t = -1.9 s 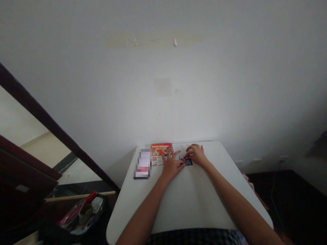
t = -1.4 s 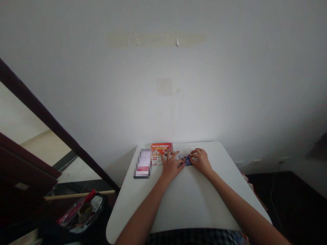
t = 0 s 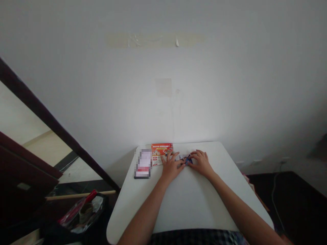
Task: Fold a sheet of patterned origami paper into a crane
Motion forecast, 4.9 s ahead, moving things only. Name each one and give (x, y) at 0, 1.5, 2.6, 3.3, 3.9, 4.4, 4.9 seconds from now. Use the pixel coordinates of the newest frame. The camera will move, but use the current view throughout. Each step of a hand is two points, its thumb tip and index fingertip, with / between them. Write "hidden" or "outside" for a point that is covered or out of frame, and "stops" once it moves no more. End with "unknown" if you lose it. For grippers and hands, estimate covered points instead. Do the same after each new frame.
right hand: (189, 163)/(189, 158) (191, 159)/(190, 157) (192, 157)/(191, 156) (194, 161)/(191, 160) (195, 159)/(192, 158) stops

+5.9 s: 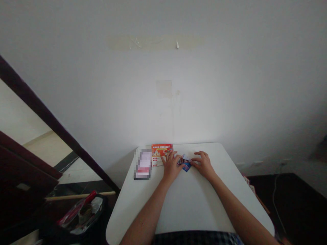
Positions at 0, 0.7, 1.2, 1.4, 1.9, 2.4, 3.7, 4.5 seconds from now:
blue patterned origami paper: (185, 164) (193, 156) (187, 159) (187, 161) (186, 162) stops
left hand: (184, 166)/(182, 158) (182, 161)/(179, 151) (184, 164)/(185, 159) (185, 165)/(184, 161) (186, 167)/(185, 159) (186, 167)/(186, 159) (187, 171)/(186, 160) (186, 172)/(185, 162)
right hand: (192, 162)/(191, 160) (198, 159)/(197, 157) (190, 166)/(189, 164) (191, 166)/(188, 163) (191, 165)/(188, 161) (193, 165)/(189, 160) (193, 162)/(191, 160) (192, 161)/(192, 161)

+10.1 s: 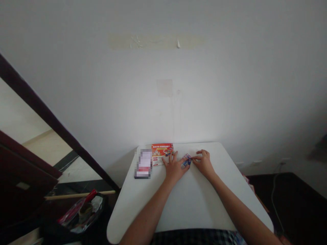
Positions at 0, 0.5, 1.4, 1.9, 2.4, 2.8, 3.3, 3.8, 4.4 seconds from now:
right hand: (194, 159)/(192, 159) (194, 158)/(192, 158) (191, 161)/(192, 158) (191, 161)/(192, 158) (190, 166)/(192, 158) (190, 168)/(192, 157) (190, 166)/(192, 158) (192, 163)/(192, 158) (192, 161)/(193, 157)

